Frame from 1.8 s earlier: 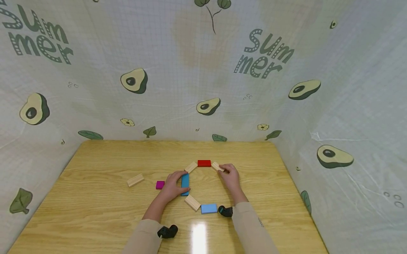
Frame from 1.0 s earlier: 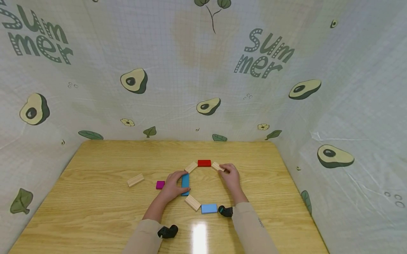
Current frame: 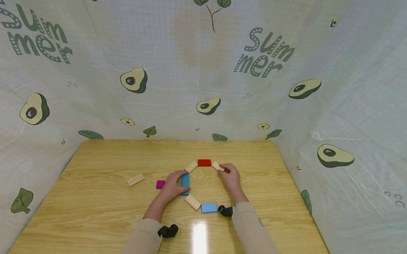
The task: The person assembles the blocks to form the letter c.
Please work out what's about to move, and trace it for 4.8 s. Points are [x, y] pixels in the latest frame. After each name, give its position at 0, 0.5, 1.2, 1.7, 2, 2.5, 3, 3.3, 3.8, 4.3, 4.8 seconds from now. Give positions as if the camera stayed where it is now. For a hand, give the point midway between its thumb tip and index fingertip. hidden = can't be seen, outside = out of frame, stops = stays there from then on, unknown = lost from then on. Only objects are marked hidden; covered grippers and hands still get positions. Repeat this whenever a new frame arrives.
plain wooden rectangular block: [135, 179] [135, 179] [135, 179] [135, 179] [135, 179] [135, 179] [135, 179] [135, 180] [135, 180] [139, 183] [148, 178]
left hand: [189, 182] [187, 180] [168, 183] [146, 184] [134, 184] [122, 187] [118, 191] [117, 191] [118, 191] [123, 191] [135, 187]
right hand: [220, 169] [221, 167] [200, 170] [172, 175] [158, 178] [141, 184] [135, 185] [133, 183] [131, 186] [135, 187] [144, 182]

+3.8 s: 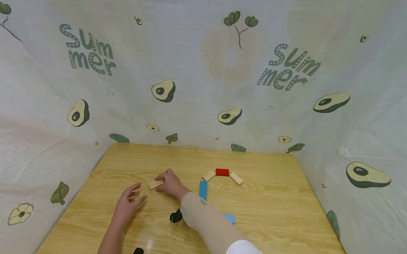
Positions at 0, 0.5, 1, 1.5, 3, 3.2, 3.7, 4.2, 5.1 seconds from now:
plain wooden rectangular block: [156, 183] [160, 186] [168, 182] [183, 182] [229, 197] [233, 200] [243, 206] [245, 212] [245, 214]
left hand: [142, 192] [147, 192] [157, 189] [169, 187] [205, 194] stops
right hand: [154, 188] [157, 190] [166, 186] [181, 186] [228, 201] [232, 204] [241, 208] [245, 215] [245, 215]

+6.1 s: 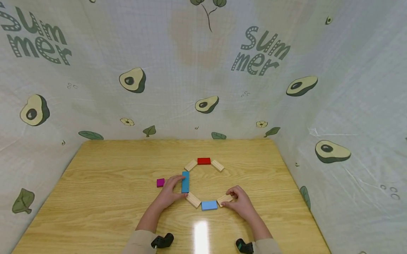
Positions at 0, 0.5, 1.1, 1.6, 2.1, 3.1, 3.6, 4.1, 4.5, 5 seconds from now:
right hand: [225, 202] [225, 202] [225, 202] [225, 202] [224, 201] [205, 189] [182, 187] [165, 186] [155, 186] [154, 188]

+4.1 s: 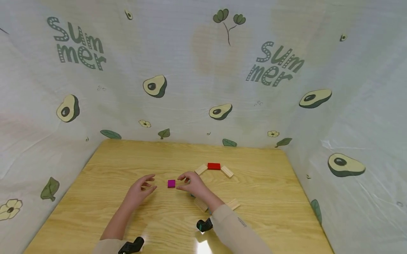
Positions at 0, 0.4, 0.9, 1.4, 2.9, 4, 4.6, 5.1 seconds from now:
small magenta block: [172, 183] [171, 183] [171, 184] [175, 183] [210, 184] [236, 191] [245, 194] [244, 195]
left hand: [154, 183] [153, 184] [154, 185] [159, 184] [191, 183] [196, 189] stops
right hand: [177, 186] [168, 185] [167, 187] [171, 186] [207, 187] [235, 193] [244, 195] [244, 197]

